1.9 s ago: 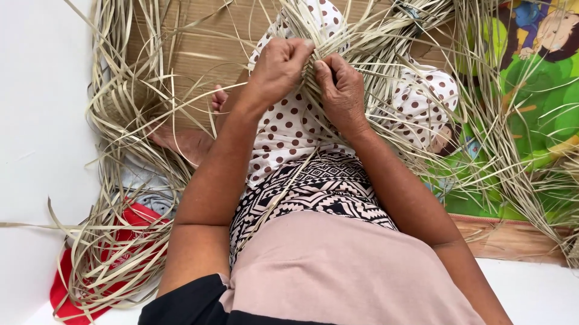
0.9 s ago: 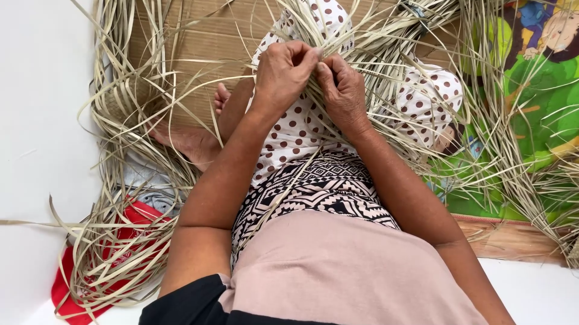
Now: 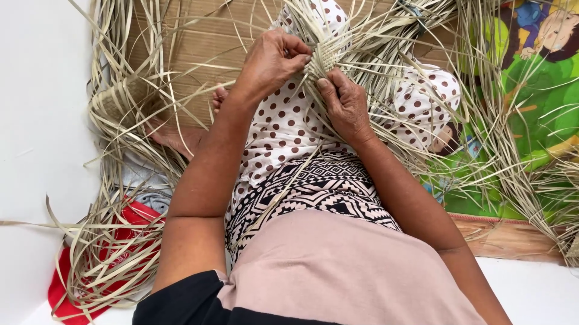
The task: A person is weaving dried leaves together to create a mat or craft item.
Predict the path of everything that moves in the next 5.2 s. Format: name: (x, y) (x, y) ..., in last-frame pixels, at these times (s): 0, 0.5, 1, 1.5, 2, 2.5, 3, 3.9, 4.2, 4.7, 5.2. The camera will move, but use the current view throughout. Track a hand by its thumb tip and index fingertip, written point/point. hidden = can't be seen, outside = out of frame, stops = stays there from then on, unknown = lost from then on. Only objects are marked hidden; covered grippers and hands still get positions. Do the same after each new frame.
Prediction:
left hand: (305, 62)/(308, 59) (315, 56)/(312, 64) (304, 63)/(307, 64) (312, 62)/(313, 65) (308, 61)/(309, 60) (313, 62)/(314, 68) (301, 75)/(303, 74) (306, 61)/(303, 50) (267, 88)/(284, 22) (255, 6)/outside (240, 18)/(241, 9)
right hand: (320, 83)/(320, 90) (322, 84)/(323, 95) (319, 80)/(320, 92) (319, 79)/(321, 91) (319, 80)/(320, 91) (321, 80)/(321, 91) (320, 80)/(321, 92) (319, 86)/(324, 81) (326, 87)/(324, 83) (329, 87)/(329, 83) (325, 91)/(330, 79)

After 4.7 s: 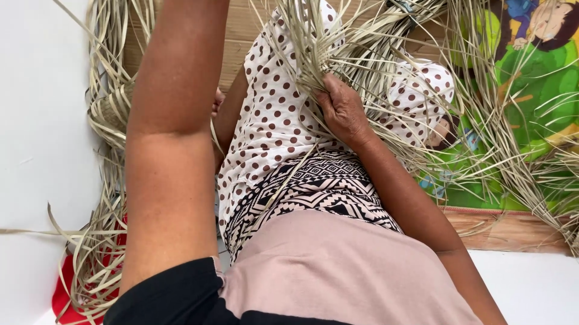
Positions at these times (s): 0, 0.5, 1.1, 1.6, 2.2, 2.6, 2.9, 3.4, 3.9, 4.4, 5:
woven dried leaf piece with loose strands: (318, 52) (312, 53) (304, 53) (303, 53) (296, 54) (296, 50) (295, 51) (287, 49) (293, 51) (303, 49) (296, 51)
left hand: (238, 11)/outside (222, 26)/(223, 17) (282, 70)/(284, 56) (288, 68)/(290, 55) (275, 60)/(282, 66) (274, 63)/(287, 56) (269, 67)/(271, 66) (267, 61)/(264, 48) (113, 66)/(63, 50) (254, 110)/(256, 97) (276, 69)/(273, 59)
right hand: (315, 90)/(316, 86) (312, 94)/(316, 83) (296, 75)/(306, 76) (311, 66)/(310, 66) (301, 42)/(293, 47) (306, 58)/(297, 61) (315, 59)/(306, 61) (284, 57)/(279, 55) (336, 25)/(330, 19) (309, 65)/(301, 63) (292, 50)/(290, 48)

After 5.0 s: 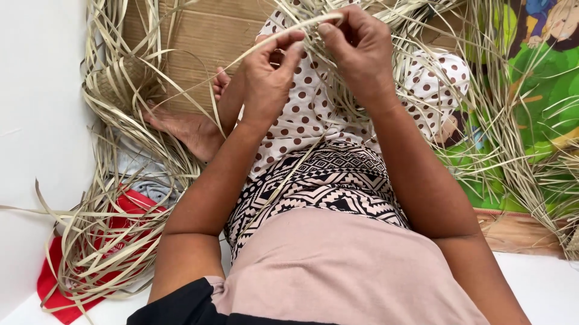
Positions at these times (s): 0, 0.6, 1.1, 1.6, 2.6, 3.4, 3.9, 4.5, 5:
woven dried leaf piece with loose strands: (326, 29) (326, 34) (325, 33) (321, 35) (329, 35) (322, 35) (329, 43) stops
left hand: (301, 48)/(298, 36) (313, 55)/(308, 50) (306, 57)/(300, 47) (300, 49)/(303, 48) (310, 57)/(312, 51) (301, 47)/(301, 52) (307, 64)/(305, 59) (308, 73)/(307, 66) (308, 70)/(308, 65)
right hand: (321, 27)/(319, 24) (302, 10)/(296, 5) (326, 70)/(324, 66) (414, 87)/(413, 81) (325, 55)/(342, 40) (351, 86)/(353, 78) (384, 59)/(372, 62) (367, 59)/(371, 59) (375, 38)/(375, 41)

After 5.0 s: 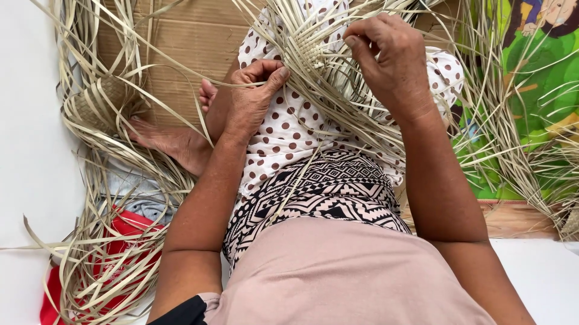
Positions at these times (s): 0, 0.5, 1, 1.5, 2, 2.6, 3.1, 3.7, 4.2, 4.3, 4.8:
woven dried leaf piece with loose strands: (308, 49) (307, 47) (308, 51) (309, 54) (308, 52) (307, 52) (307, 52) (314, 42) (321, 38) (322, 38) (325, 33)
left hand: (287, 74)/(286, 69) (287, 75)/(286, 70) (286, 75)/(285, 72) (287, 79)/(287, 74) (287, 80)/(288, 76) (288, 80)/(288, 75) (288, 79)/(288, 75) (294, 57)/(298, 44) (293, 54)/(296, 53) (294, 54)/(300, 53) (302, 57)/(306, 55)
right hand: (349, 37)/(350, 39) (343, 82)/(333, 64) (347, 64)/(336, 51) (351, 63)/(331, 48) (344, 59)/(324, 45) (340, 58)/(319, 43) (335, 55)/(314, 38) (320, 70)/(324, 67) (319, 73)/(329, 76) (303, 94)/(315, 87) (323, 56)/(328, 51)

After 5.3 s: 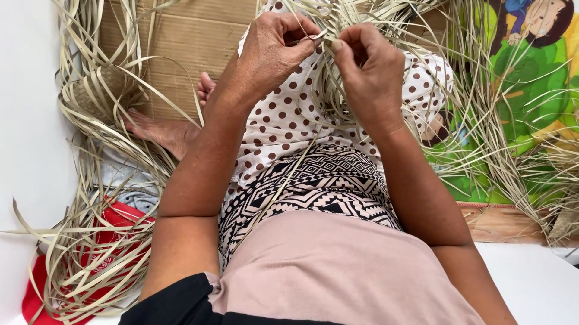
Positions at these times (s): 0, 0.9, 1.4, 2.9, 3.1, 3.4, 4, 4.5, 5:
woven dried leaf piece with loose strands: (340, 25) (319, 17) (319, 23) hidden (320, 44) (318, 41) (328, 37) stops
left hand: (316, 45)/(320, 41) (291, 32)/(295, 26) (285, 58)/(278, 61) (296, 98)/(303, 98) (348, 159)/(347, 158) (365, 176)/(385, 166) (310, 62)/(303, 71) (305, 56)/(305, 65) (308, 57)/(311, 63)
right hand: (338, 45)/(338, 49) (315, 45)/(321, 46) (324, 47)/(328, 47) unknown

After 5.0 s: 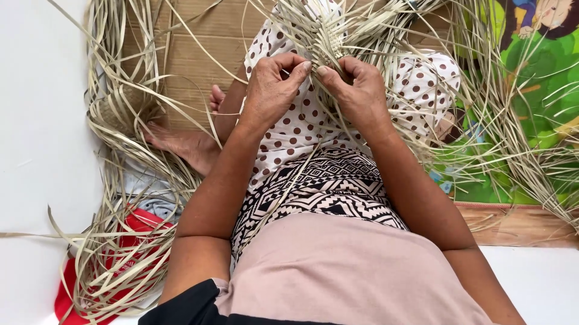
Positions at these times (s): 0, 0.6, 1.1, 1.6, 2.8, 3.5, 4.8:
woven dried leaf piece with loose strands: (327, 45) (326, 47) (327, 47) (322, 36) (322, 34) (318, 42) (313, 53)
left hand: (307, 68)/(311, 73) (312, 70)/(312, 72) (296, 61)/(306, 56) (306, 60)/(304, 56) (248, 89)/(234, 82) (295, 69)/(289, 67) (287, 83)/(281, 88)
right hand: (322, 72)/(328, 77) (324, 77)/(328, 77) (313, 87)/(330, 78) (334, 63)/(328, 65) (341, 58)/(349, 69) (336, 69)/(348, 76) (326, 84)/(340, 88)

